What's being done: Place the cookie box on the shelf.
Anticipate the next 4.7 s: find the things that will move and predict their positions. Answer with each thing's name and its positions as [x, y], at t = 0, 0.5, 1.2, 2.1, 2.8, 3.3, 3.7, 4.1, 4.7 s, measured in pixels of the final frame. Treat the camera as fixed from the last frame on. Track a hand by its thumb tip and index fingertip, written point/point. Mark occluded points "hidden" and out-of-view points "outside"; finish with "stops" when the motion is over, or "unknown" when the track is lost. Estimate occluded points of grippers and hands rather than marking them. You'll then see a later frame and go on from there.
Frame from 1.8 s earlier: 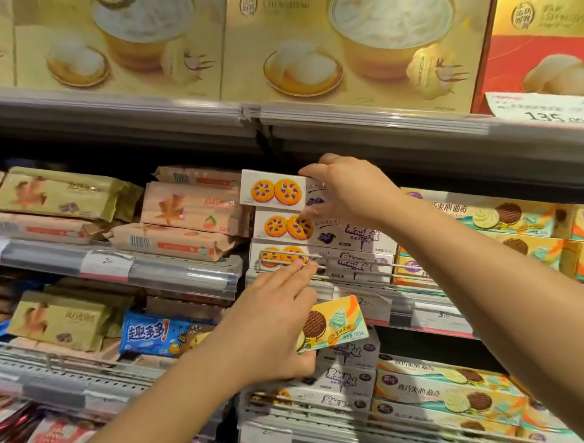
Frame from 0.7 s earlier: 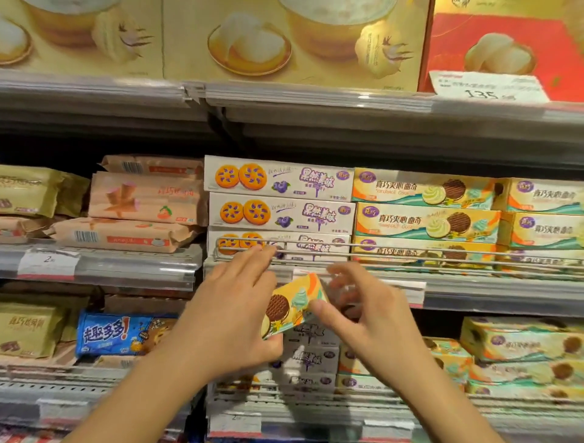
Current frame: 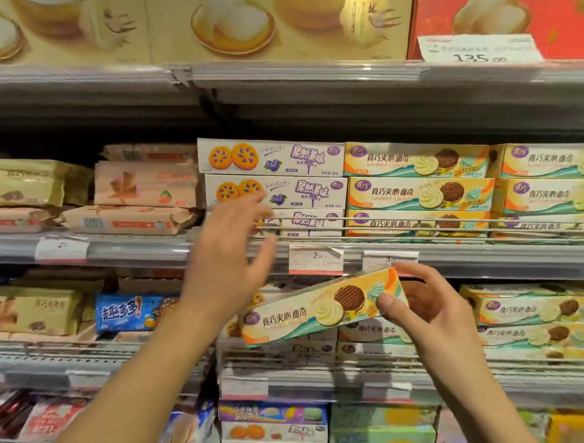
yellow sandwich cookie box: [324, 306] [357, 310] [374, 300] [421, 338] [410, 311] [408, 308] [405, 304] [396, 303] [390, 300]
left hand: [273, 234]/[271, 213] [232, 166]/[221, 157] [231, 170]/[232, 163] [343, 345]/[344, 323] [364, 342]/[353, 305] [364, 335]/[346, 296] [359, 333]/[349, 300] [303, 305]/[292, 286] [301, 324]/[287, 290]
right hand: [381, 299]/[391, 269] [438, 294]/[435, 272] [453, 288]/[455, 270] [500, 354]/[519, 348] [476, 343]/[488, 312] [475, 335]/[482, 306] [466, 330]/[472, 300] [411, 317]/[412, 292] [385, 309]/[394, 294]

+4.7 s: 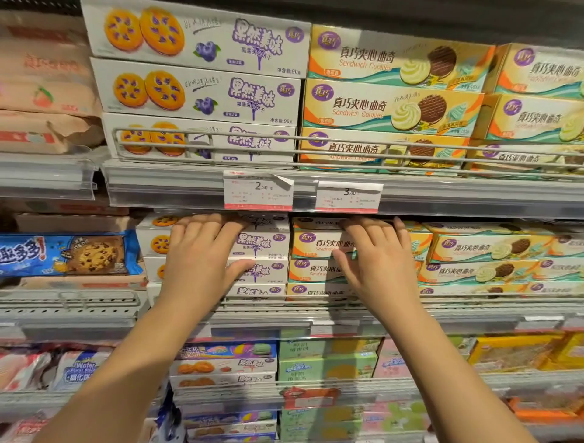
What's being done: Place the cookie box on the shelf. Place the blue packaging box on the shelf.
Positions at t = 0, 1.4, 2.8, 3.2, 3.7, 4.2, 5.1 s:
yellow sandwich cookie box: [347, 239] [360, 241] stops
blue and purple macaron box: [226, 350] [226, 350] [223, 347] [219, 353] [202, 423] outside outside
left hand: [247, 265]/[231, 229] [57, 357]/[54, 306] [65, 343]/[62, 307] [71, 351]/[67, 310] [80, 390]/[83, 361] [190, 378]/[182, 347] [154, 430]/[152, 413]
right hand: [340, 249]/[351, 233] [241, 337]/[264, 300] [226, 384]/[240, 340] [231, 377]/[230, 343] outside/[223, 416] outside outside

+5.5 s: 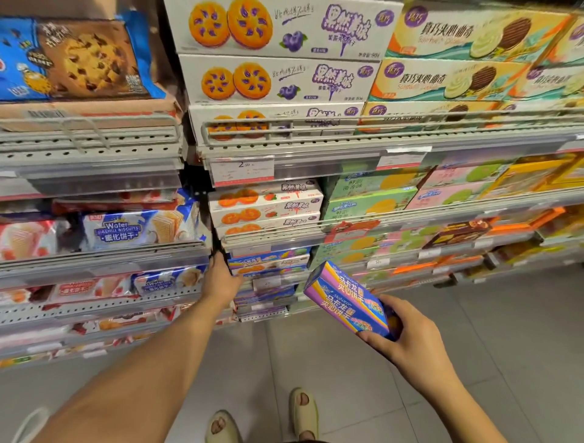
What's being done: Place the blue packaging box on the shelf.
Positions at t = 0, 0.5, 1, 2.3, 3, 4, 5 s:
blue and purple macaron box: [349, 302] [356, 325] [319, 316] [283, 292] [296, 280] [357, 310] [354, 303]
blue and purple macaron box: [268, 258] [268, 258] [249, 289] [280, 321] [300, 319] [372, 341] [365, 332]
left hand: [244, 276]/[225, 253] [241, 266]/[225, 256] [222, 316]/[213, 299] [231, 331]/[226, 301] [277, 341]/[255, 312] [248, 282]/[235, 266] [243, 297]/[232, 285]
right hand: [361, 336]/[375, 300] [367, 366]/[383, 325] [333, 349]/[344, 305] [333, 325]/[338, 250] [346, 283]/[356, 261] [361, 315]/[379, 286] [359, 310]/[371, 272]

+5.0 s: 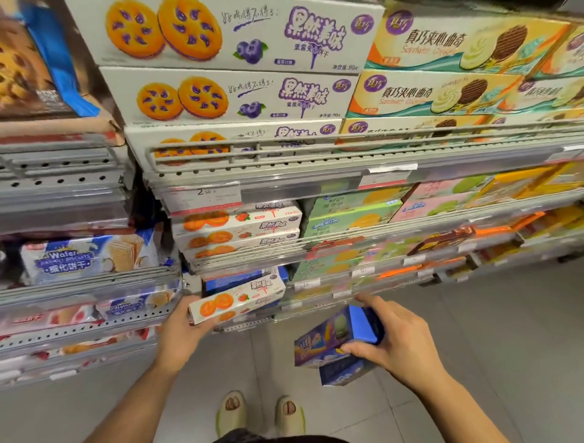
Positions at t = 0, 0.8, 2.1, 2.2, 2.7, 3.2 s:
blue and purple macaron box: [336, 336] [328, 337] [337, 329] [337, 329] [331, 312] [309, 301]
blue and purple macaron box: [349, 369] [350, 371] [356, 364] [356, 365] [342, 351] [325, 344]
white strawberry cookie box: [237, 298] [218, 241] [241, 213] stops
left hand: [218, 322]/[206, 308] [181, 272]/[159, 251] [188, 228]/[174, 209] [188, 229]/[175, 205] [276, 325]/[255, 286] [267, 337]/[258, 302]
right hand: [341, 346]/[354, 298] [341, 347]/[346, 303] [349, 340]/[359, 300] [348, 341]/[359, 299] [357, 321]/[368, 288] [349, 320]/[358, 272]

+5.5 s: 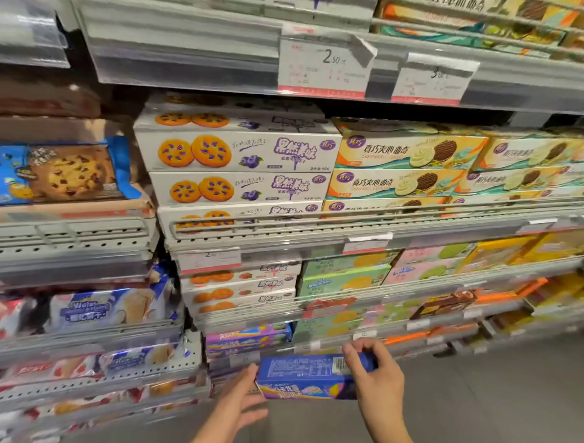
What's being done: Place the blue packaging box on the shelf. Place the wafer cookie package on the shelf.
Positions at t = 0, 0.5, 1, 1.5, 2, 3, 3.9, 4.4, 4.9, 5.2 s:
blue and purple macaron box: [313, 376] [264, 374] [243, 340] [243, 338] [246, 334] [245, 337] [240, 337] stops
left hand: [258, 367]/[262, 370] [216, 374]/[211, 379] [199, 356]/[201, 352] [201, 343]/[196, 333] [206, 350]/[206, 337] [216, 347]/[206, 339] [92, 381]/[98, 350] outside outside outside
right hand: [344, 351]/[352, 354] [311, 352]/[321, 359] [280, 341]/[276, 335] [281, 336]/[282, 339] [276, 334]/[275, 326] [279, 339]/[282, 327] [245, 296]/[250, 239] [233, 291]/[249, 243] [185, 303]/[208, 262] [93, 335]/[93, 337]

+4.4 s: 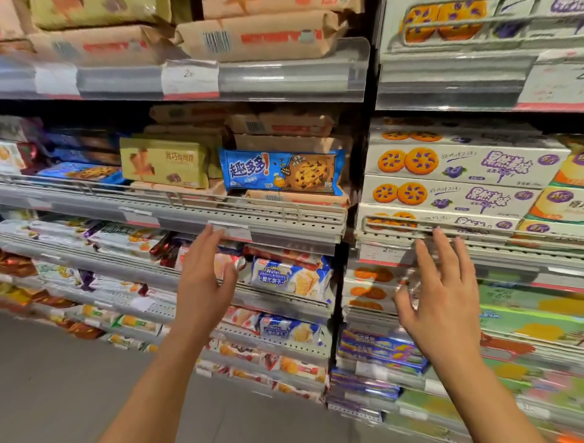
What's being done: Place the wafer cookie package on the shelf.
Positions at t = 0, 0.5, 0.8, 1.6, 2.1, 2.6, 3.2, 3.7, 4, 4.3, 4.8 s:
red wafer package: [287, 256] [287, 256] [287, 256] [268, 256] [239, 261] [226, 251] [186, 239] [138, 240] [101, 220] [101, 220] [194, 254]
blue wafer package: hidden hidden hidden hidden [207, 249] [203, 249] [144, 254] [106, 260] [143, 264] [203, 265] [285, 285]
left hand: [229, 264]/[220, 232] [200, 253]/[203, 217] [198, 255]/[202, 218] [190, 255]/[201, 233] [197, 248]/[211, 258] [194, 249]/[200, 256] [126, 260]/[134, 277] [90, 269]/[101, 281] [129, 270]/[134, 283] [185, 280]/[188, 291] [209, 243]/[203, 249]
right hand: [405, 286]/[424, 248] [362, 286]/[386, 256] [285, 292]/[283, 294] [297, 266]/[288, 267] [284, 290]/[260, 301] [283, 278]/[263, 286] [257, 258]/[248, 256] [211, 254]/[203, 253] [178, 269]/[188, 274] [225, 279]/[228, 280] [305, 304]/[300, 304]

